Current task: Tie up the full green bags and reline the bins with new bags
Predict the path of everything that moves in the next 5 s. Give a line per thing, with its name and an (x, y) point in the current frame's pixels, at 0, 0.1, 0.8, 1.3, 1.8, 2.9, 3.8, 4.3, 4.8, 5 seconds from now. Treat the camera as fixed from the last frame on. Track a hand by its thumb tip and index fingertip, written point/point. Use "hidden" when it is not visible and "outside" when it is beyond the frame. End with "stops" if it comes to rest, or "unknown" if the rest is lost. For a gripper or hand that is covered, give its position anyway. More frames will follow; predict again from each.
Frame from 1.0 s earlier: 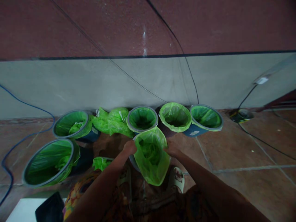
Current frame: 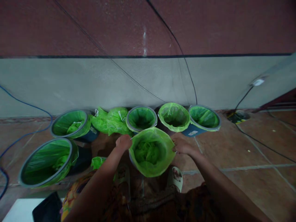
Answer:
left hand: (131, 141)/(131, 143) (132, 139)/(132, 143) (161, 144)/(159, 141) (159, 134)/(158, 143) (156, 134)/(155, 143) (152, 136)/(155, 135) (151, 134)/(154, 132) (150, 139)/(152, 139) (155, 142)/(158, 139) (154, 145)/(160, 143)
right hand: (173, 150)/(169, 147) (173, 148)/(169, 144) (158, 134)/(153, 129) (158, 138)/(156, 139) (159, 137)/(158, 139) (154, 135)/(152, 139) (153, 140)/(152, 142) (154, 132)/(154, 135) unknown

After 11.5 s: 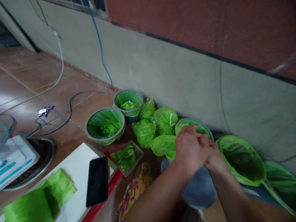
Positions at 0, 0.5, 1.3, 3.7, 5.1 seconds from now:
new empty green bag: (165, 146) (221, 145) (262, 198) (238, 171) hidden
left hand: (206, 137)/(201, 128) (246, 168)/(245, 161) (260, 181)/(262, 172) (191, 126)/(191, 124) unknown
right hand: (193, 139)/(191, 136) (229, 182)/(225, 182) outside outside unknown

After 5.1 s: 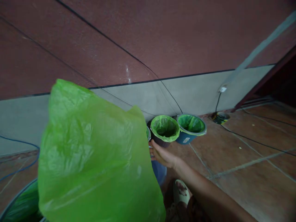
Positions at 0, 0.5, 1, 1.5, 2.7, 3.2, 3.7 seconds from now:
new empty green bag: hidden (129, 171) (132, 162) (131, 152) (141, 158) (153, 157) (144, 155)

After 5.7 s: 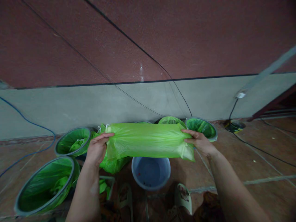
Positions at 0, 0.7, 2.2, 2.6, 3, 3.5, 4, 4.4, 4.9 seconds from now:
new empty green bag: (149, 141) (148, 148) (152, 167) (162, 173) (156, 172) (153, 164) (157, 169) (157, 170) (161, 172)
left hand: (110, 137)/(113, 135) (111, 143)/(113, 141) (149, 160)/(150, 159) (159, 174)/(161, 171) (149, 153)/(143, 145) (157, 165)/(156, 165) (140, 153)/(142, 156) (142, 157)/(144, 156) (148, 162)/(149, 158)
right hand: (182, 140)/(181, 131) (183, 149)/(177, 143) unknown

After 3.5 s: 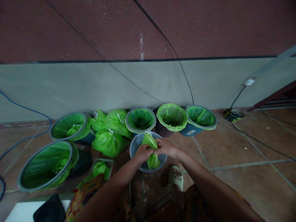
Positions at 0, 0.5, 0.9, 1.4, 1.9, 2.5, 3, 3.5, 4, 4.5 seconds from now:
new empty green bag: (151, 150) (154, 154) (154, 155) (158, 157) (153, 157) (159, 162) (158, 157) (149, 159) (151, 162) (156, 158)
left hand: (154, 150)/(154, 150) (138, 139)/(140, 141) (140, 142)/(142, 142) (146, 147)/(147, 144) (126, 144)/(127, 144) (143, 144)/(143, 146) (132, 142)/(134, 144) (133, 137)/(134, 138) (141, 139)/(141, 141) (134, 137)/(135, 138)
right hand: (154, 154)/(153, 146) (166, 164)/(164, 159) (158, 140)/(157, 136) (160, 139)/(157, 140) (176, 142)/(177, 141) (157, 137)/(152, 131) (165, 133)/(164, 134) (168, 143)/(167, 139) (158, 138)/(157, 139) (172, 141)/(172, 139)

